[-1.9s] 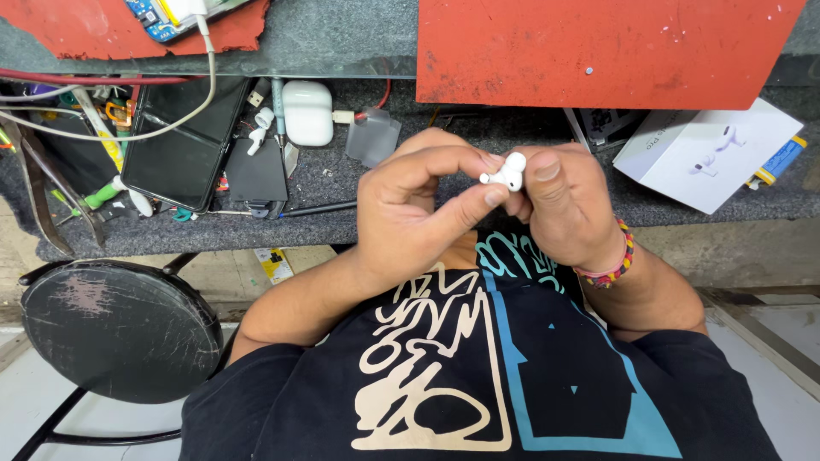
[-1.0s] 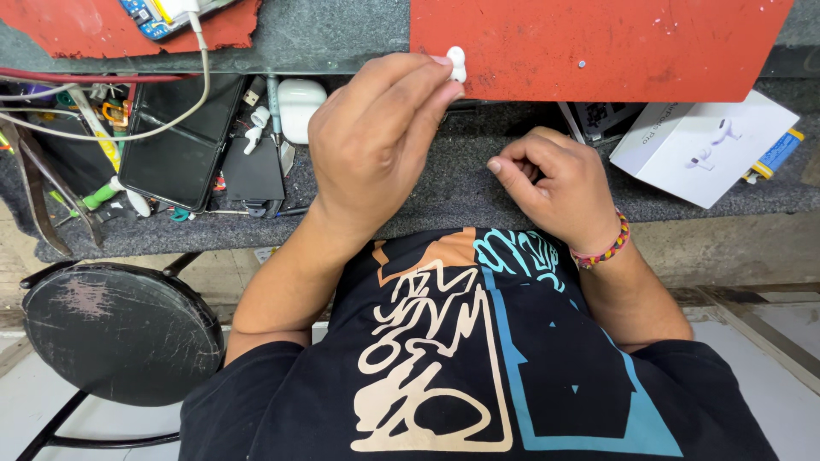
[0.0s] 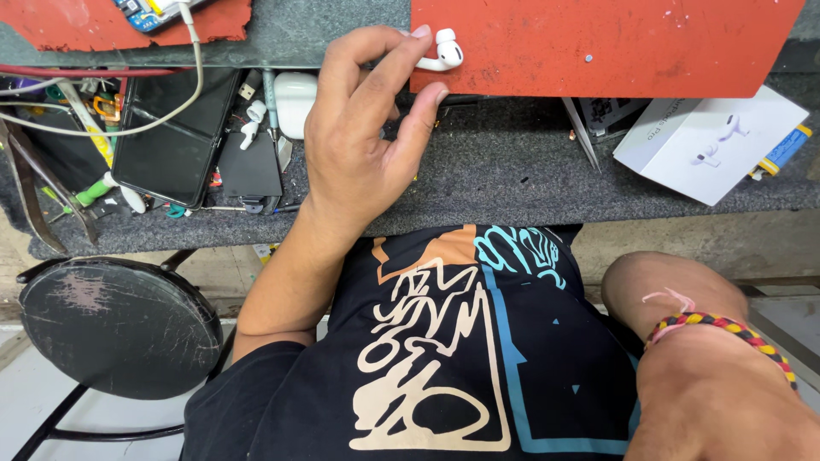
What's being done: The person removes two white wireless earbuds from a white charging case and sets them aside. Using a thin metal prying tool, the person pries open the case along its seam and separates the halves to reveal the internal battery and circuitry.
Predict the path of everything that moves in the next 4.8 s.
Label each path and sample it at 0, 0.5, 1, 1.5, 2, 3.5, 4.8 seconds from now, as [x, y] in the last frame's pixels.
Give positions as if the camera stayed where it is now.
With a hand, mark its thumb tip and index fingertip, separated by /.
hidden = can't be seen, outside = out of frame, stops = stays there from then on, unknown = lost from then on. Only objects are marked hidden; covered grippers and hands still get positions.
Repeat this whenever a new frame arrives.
white earbud charging case: hidden hidden hidden [322, 17] [464, 163] outside outside
white charging cable: [138, 128] [138, 128] [138, 128] [105, 112] [185, 123] [121, 128] [121, 128]
left hand: [437, 88]/[419, 40] [379, 115]/[376, 98] [197, 15]/outside [337, 97]/outside [462, 206]/[487, 166] [466, 204]/[470, 173] outside/[321, 459]
right hand: outside/[770, 447] [641, 338]/[637, 315] [466, 200]/[479, 195] [485, 184]/[495, 177] [477, 174]/[484, 139] [484, 198]/[495, 172] [462, 195]/[463, 141]

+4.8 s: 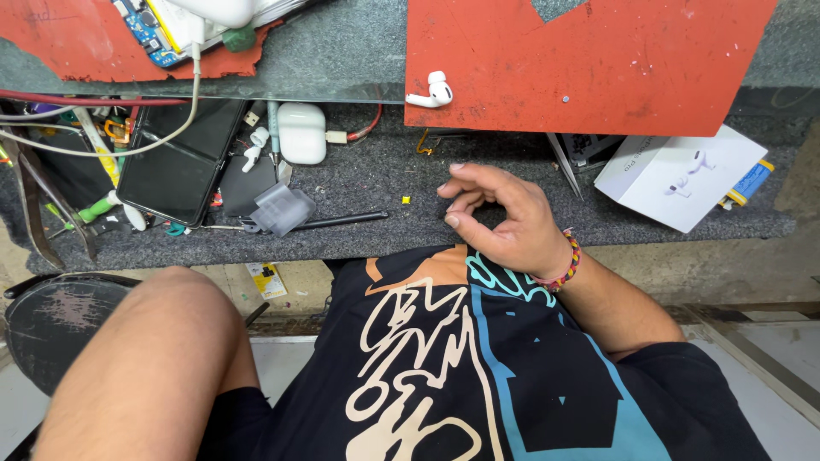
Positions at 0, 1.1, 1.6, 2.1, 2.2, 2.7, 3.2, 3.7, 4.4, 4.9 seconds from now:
white wireless earbud: hidden [297, 81] hidden hidden hidden hidden [468, 203] [517, 184] [514, 206] [545, 172]
white earbud charging case: [218, 10] [218, 10] [218, 10] [218, 10] [218, 10] [262, 20] [247, 18] [250, 21] [471, 210] [464, 189]
white charging cable: [138, 149] [138, 149] [138, 149] [138, 149] [138, 149] [68, 153] [149, 150] [149, 150] [177, 162] [182, 161]
left hand: outside [312, 105]/[281, 62] unknown
right hand: [454, 218]/[455, 168] [567, 104]/[577, 89] [559, 106]/[579, 87] [557, 108]/[577, 88] [556, 108]/[576, 91] [556, 109]/[576, 88] [475, 224]/[472, 186] [519, 192]/[518, 168] [488, 233]/[484, 208] [542, 188]/[544, 138]

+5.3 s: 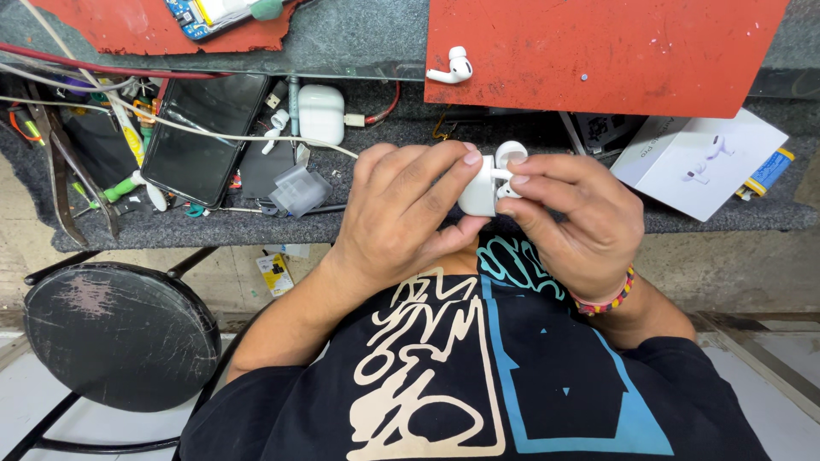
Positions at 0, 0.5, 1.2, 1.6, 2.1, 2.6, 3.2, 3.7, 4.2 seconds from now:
white wireless earbud: [455, 69] [455, 69] [457, 70] [453, 143] [452, 149] hidden hidden hidden hidden
white wireless earbud: [507, 190] [494, 167] [408, 119] [414, 124] [428, 119] hidden hidden hidden hidden
white earbud charging case: [487, 181] [489, 177] [417, 132] [422, 133] [431, 134] [466, 134] [459, 153] [447, 174] [446, 181]
white charging cable: [218, 134] [218, 136] [194, 123] [198, 119] [206, 127] [219, 143] [224, 145] [227, 140] [229, 116]
left hand: [480, 219]/[469, 156] [480, 215]/[467, 151] [428, 173]/[377, 111] [431, 171]/[381, 112] [440, 175]/[394, 108] [447, 183]/[421, 133] [440, 185]/[425, 171] [421, 206]/[404, 200] [446, 211]/[434, 168]
right hand: [504, 202]/[527, 177] [542, 153]/[552, 137] [462, 89]/[470, 56] [452, 155]/[473, 137] [452, 167]/[463, 140] [479, 164]/[494, 106] [476, 179]/[486, 131] [465, 193]/[473, 147] [467, 198]/[474, 165]

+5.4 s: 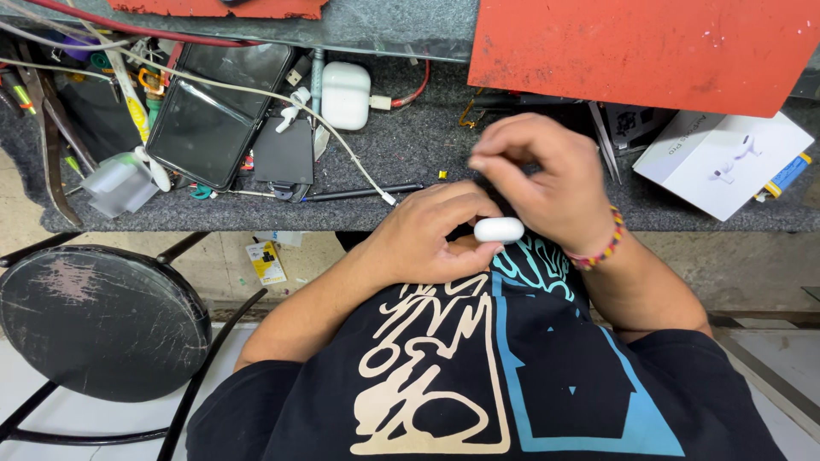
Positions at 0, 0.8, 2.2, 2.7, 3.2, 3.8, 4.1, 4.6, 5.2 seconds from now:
white wireless earbud: hidden hidden hidden hidden [513, 209] [455, 178] [456, 185] [469, 182] [459, 178]
white wireless earbud: hidden hidden hidden hidden hidden [430, 185] [433, 194] [448, 195] [436, 185]
white earbud charging case: [498, 230] [501, 254] [503, 243] [500, 191] [495, 195] [441, 170] [441, 176] [456, 175] [445, 170]
left hand: [495, 251]/[495, 224] [495, 272]/[497, 246] [494, 261]/[497, 233] [494, 215]/[496, 184] [495, 213]/[488, 188] [430, 131]/[477, 145] [413, 140]/[476, 149] [437, 141]/[483, 136] [416, 128]/[479, 136]
right hand: [481, 156]/[492, 146] [380, 140]/[382, 126] [406, 130]/[395, 118] [523, 204]/[515, 177] [523, 175]/[519, 162] [563, 160]/[575, 153] [598, 151]/[616, 137] [477, 200]/[483, 182] [582, 150]/[603, 137]

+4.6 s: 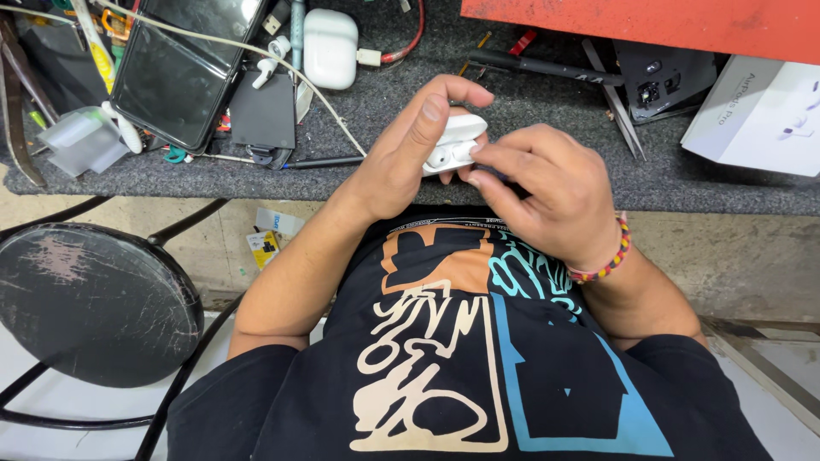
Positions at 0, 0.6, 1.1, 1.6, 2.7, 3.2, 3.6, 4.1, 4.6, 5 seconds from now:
white wireless earbud: [466, 151] [455, 147] [471, 153] [482, 149] [482, 145] [521, 171] [557, 153] stops
white wireless earbud: [439, 158] [426, 148] [439, 157] [455, 155] [529, 162] [515, 141] stops
white earbud charging case: [452, 145] [440, 138] [453, 148] [466, 146] [473, 142] [486, 157] [466, 159] [470, 164] stops
thin metal tweezers: [612, 99] [612, 106] [606, 106] [642, 163] [556, 169] [569, 199] [694, 171] [575, 199] [561, 197] [552, 208]
black marker pen: [545, 67] [545, 67] [548, 81] [528, 91] stops
left hand: [430, 101]/[485, 104] [406, 85]/[480, 104] [403, 91]/[495, 123] [436, 97]/[509, 121] [459, 110]/[495, 81] [479, 126]/[505, 94] [418, 132]/[505, 104] [417, 155]/[510, 114] [416, 150]/[508, 114] [407, 130]/[499, 113]
right hand: [476, 175]/[482, 154] [596, 125]/[619, 109] [616, 143]/[627, 121] [577, 176]/[607, 150] [525, 177]/[535, 150] [513, 182]/[530, 155] [624, 167]/[587, 157] [506, 212]/[523, 192] [490, 205]/[510, 187] [478, 211]/[502, 198]

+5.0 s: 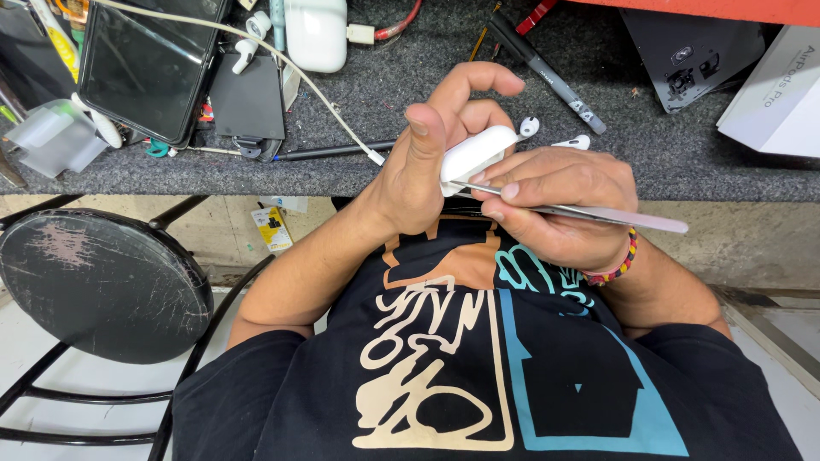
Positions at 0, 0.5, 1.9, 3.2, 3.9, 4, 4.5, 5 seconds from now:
white earbud charging case: [474, 158] [471, 149] [464, 138] [475, 146] [474, 151] [474, 151] [478, 153] [486, 151]
thin metal tweezers: [570, 209] [549, 224] [516, 235] [599, 211] [614, 220] [611, 220] [619, 206] [595, 213]
left hand: [407, 122]/[512, 92] [389, 104]/[512, 98] [363, 77]/[498, 150] [410, 86]/[508, 160] [407, 102]/[509, 159] [412, 105]/[510, 159] [423, 105]/[512, 159] [441, 106]/[511, 152]
right hand: [487, 203]/[513, 190] [468, 212]/[498, 201] [446, 211]/[476, 207] [502, 195]/[530, 179] [532, 188]/[565, 186] [530, 186]/[563, 185] [532, 181]/[564, 176] [512, 182]/[535, 181]

